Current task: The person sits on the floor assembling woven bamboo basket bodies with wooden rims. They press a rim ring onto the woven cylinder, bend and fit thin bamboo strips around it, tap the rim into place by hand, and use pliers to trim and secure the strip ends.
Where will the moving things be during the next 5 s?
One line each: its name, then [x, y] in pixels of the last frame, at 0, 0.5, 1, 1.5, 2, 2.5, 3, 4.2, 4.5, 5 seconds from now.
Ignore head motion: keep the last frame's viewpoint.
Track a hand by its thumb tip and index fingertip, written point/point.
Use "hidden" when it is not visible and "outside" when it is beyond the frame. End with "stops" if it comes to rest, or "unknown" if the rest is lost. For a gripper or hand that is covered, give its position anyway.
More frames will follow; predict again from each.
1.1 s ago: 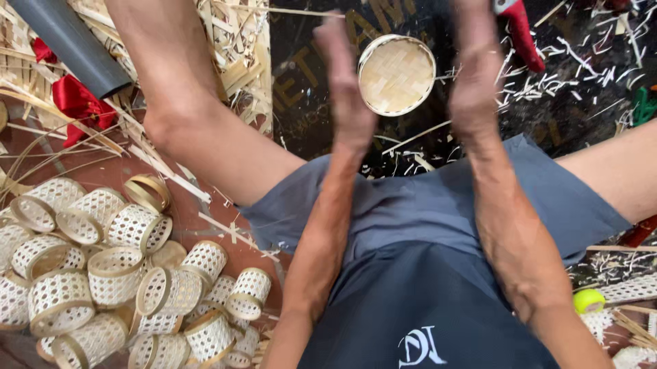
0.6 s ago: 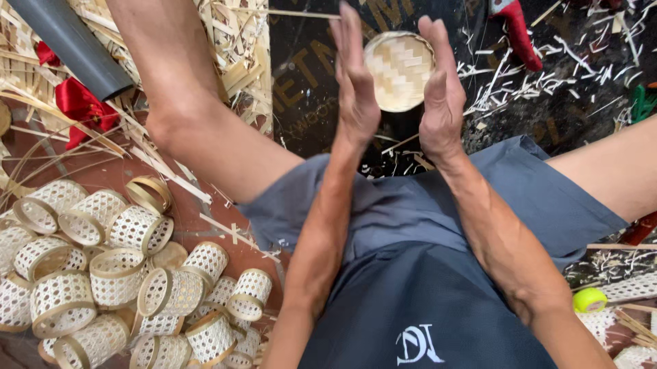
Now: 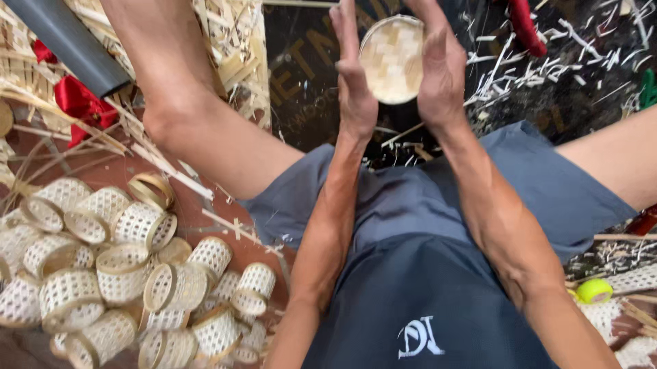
small woven bamboo basket with base: [393, 59] [382, 71] [406, 98] [415, 114] [409, 92] [393, 72] [391, 70] [385, 87] [387, 86] [390, 91]
left hand: [332, 58]/outside [294, 50]/[352, 25] [369, 90]/[378, 68] [384, 102]/[393, 88] [362, 84]/[377, 69] [360, 79]/[354, 57] [365, 88]/[354, 62] [362, 110]/[354, 92] [363, 114]/[354, 98] [335, 92]/[330, 71]
right hand: [428, 14]/outside [367, 127]/[421, 18] [403, 82]/[395, 60] [402, 85]/[398, 75] [470, 49]/[434, 44] [432, 63]/[428, 50] [422, 71]/[422, 51] [420, 84]/[428, 76] [417, 78]/[425, 72] unknown

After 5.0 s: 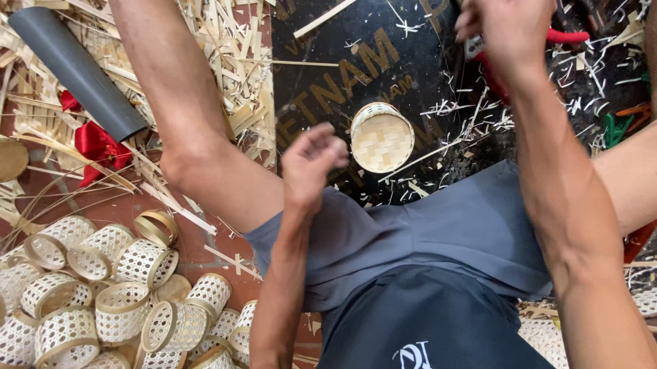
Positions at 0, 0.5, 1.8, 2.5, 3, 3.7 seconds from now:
thin bamboo strip: [324, 17] [364, 25] [363, 145] [414, 109] [399, 129] [388, 138]
red-handled pruning shears: [483, 56] [483, 56] [479, 52] [463, 167] [454, 175] [447, 185]
left hand: [339, 140]/[334, 121] [303, 25]/[300, 4] [356, 153]/[362, 146] [411, 113]/[412, 102] [400, 135]/[398, 130] [386, 143]/[382, 140]

